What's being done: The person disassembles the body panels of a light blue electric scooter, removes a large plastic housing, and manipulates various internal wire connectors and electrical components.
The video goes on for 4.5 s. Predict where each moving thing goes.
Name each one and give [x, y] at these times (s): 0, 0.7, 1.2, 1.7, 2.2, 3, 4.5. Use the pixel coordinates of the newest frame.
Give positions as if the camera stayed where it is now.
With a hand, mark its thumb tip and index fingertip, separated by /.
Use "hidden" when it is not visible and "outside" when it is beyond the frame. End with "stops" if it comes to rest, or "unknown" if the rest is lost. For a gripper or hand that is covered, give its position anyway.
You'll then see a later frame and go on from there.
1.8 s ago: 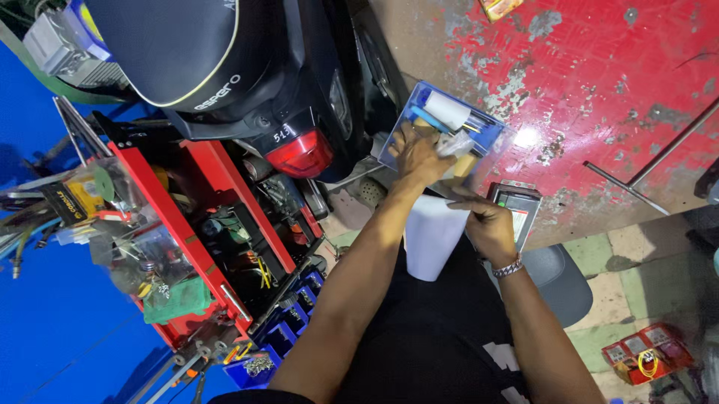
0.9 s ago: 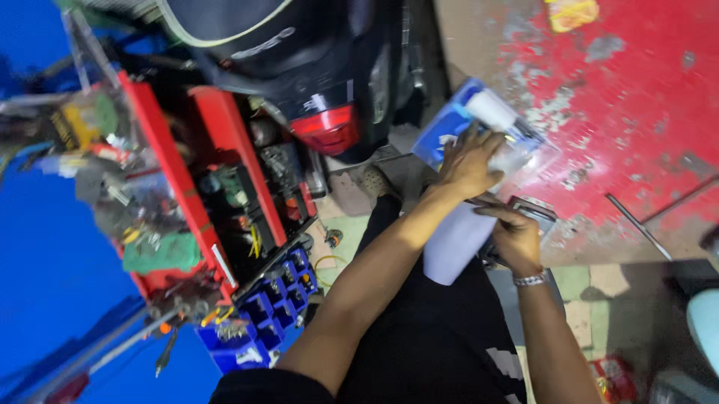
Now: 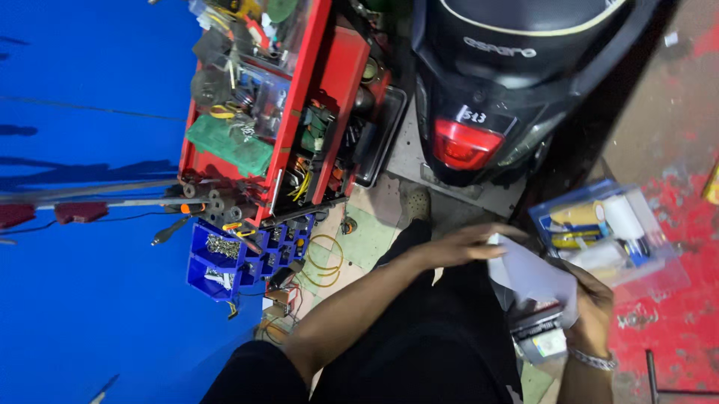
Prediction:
white label sheet: [532, 275] [344, 110] [332, 75] [330, 79] [325, 93] [433, 250] [702, 375]
left hand: [506, 258]/[520, 237] [364, 147]/[365, 145] [353, 114]/[355, 111] [354, 120]/[355, 116] [351, 141]/[356, 137] [403, 248]/[404, 247] [551, 292]/[554, 278]
right hand: [559, 276]/[557, 266] [407, 173]/[412, 176] [362, 153]/[365, 155] [357, 146]/[365, 149] [358, 158]/[365, 160] [436, 285]/[443, 276] [459, 322]/[462, 318]

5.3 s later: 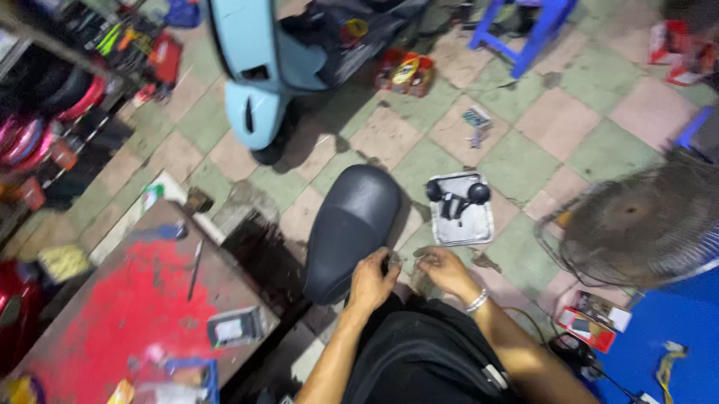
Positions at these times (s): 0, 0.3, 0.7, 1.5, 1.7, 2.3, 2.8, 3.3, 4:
left hand: [396, 262]/[388, 255] [434, 237]/[427, 232] [480, 181]/[475, 177] [519, 62]/[516, 62] [532, 35]/[530, 35] outside outside outside outside
right hand: [417, 264]/[413, 256] [440, 258]/[436, 253] [469, 202]/[464, 199] [521, 70]/[515, 72] [538, 35]/[531, 38] outside outside outside outside

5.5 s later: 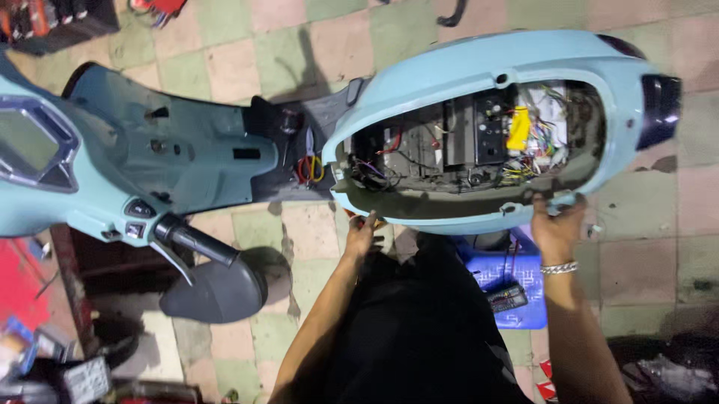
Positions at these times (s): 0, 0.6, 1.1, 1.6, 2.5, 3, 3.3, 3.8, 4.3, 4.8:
light blue scooter body housing: [494, 135] [493, 129] [474, 106] [466, 122] [454, 115] [431, 110] [413, 101] [376, 109] stops
black cable with white connector: hidden hidden hidden hidden [389, 176] [382, 165] [380, 157] [378, 148] [377, 141] hidden
left hand: [375, 213]/[367, 218] [379, 211]/[372, 205] [357, 170]/[342, 180] [352, 190]/[350, 197] [330, 155]/[338, 150] [391, 176]/[398, 171] [359, 154]/[351, 146] [363, 131]/[360, 131] [366, 125]/[363, 122] [363, 136]/[359, 130]
right hand: [534, 199]/[569, 192] [552, 195]/[587, 182] [541, 154]/[586, 147] [513, 195]/[560, 177] [495, 186]/[555, 173] [488, 183]/[510, 169] [435, 158]/[446, 150] [386, 127]/[390, 121] [371, 130]/[377, 129] [349, 153]/[353, 149]

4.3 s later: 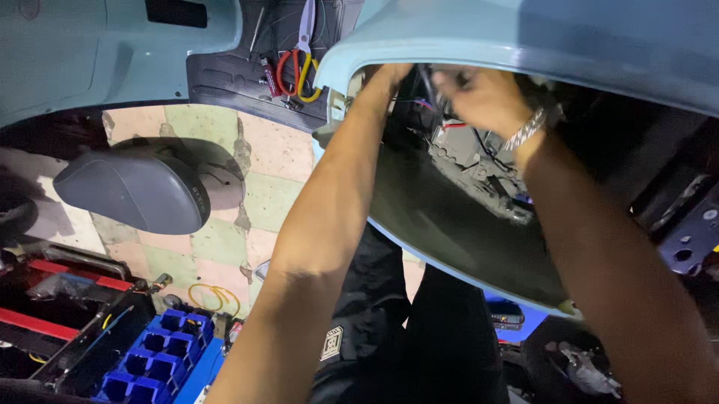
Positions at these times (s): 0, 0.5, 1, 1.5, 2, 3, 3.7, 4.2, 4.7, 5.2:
black cable with white connector: [431, 88] hidden hidden hidden hidden [476, 100] [457, 83] hidden hidden hidden
left hand: [419, 40]/[414, 28] [406, 59]/[401, 42] [407, 52]/[401, 29] [400, 115]/[379, 83] [396, 62]/[398, 51] [462, 121]/[474, 89] [457, 105]/[444, 83] [460, 78]/[447, 66] [471, 72]/[457, 66] [469, 86]/[463, 71]
right hand: [439, 81]/[446, 74] [383, 110]/[390, 103] [444, 83]/[450, 74] [473, 56]/[480, 52] [613, 77]/[586, 92] [483, 110]/[483, 102] [489, 36]/[494, 38] [533, 30]/[536, 35] [534, 31]/[536, 37] [518, 26]/[518, 32]

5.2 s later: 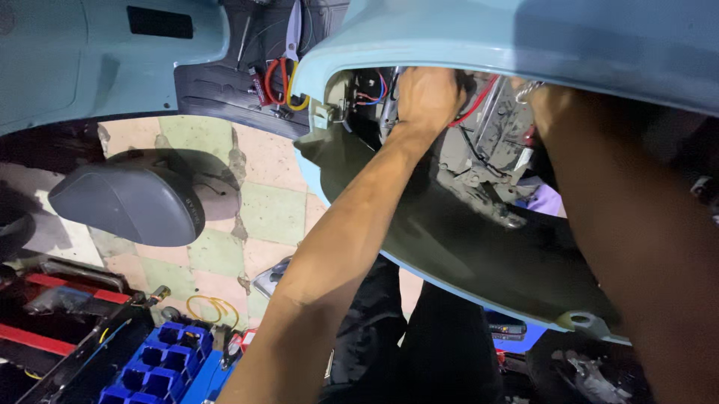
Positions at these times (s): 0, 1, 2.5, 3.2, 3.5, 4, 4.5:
left hand: [461, 84]/[454, 69] [440, 60]/[442, 49] [444, 75]/[440, 66] [446, 77]/[440, 67] [446, 79]/[441, 65] [465, 71]/[456, 61] [439, 107]/[432, 85]
right hand: [511, 20]/[512, 27] [542, 12]/[532, 22] [502, 18]/[491, 28] [503, 20]/[491, 30] [501, 22]/[489, 32] [501, 22]/[487, 31] [486, 28]/[470, 41]

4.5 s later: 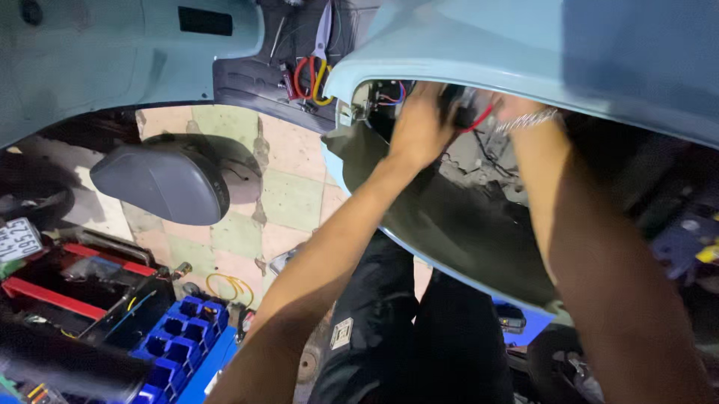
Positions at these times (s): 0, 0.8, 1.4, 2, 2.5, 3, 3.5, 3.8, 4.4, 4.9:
light blue scooter body housing: [534, 146] [635, 181] [624, 170] [683, 206] outside outside outside [715, 177] outside [515, 372]
left hand: [450, 112]/[445, 92] [369, 196]/[337, 160] [368, 173]/[349, 138] [414, 228]/[352, 178] [508, 285]/[432, 226] outside outside outside outside outside
right hand: [498, 42]/[483, 53] [691, 326]/outside outside outside outside outside outside outside outside [481, 340]/[496, 298]

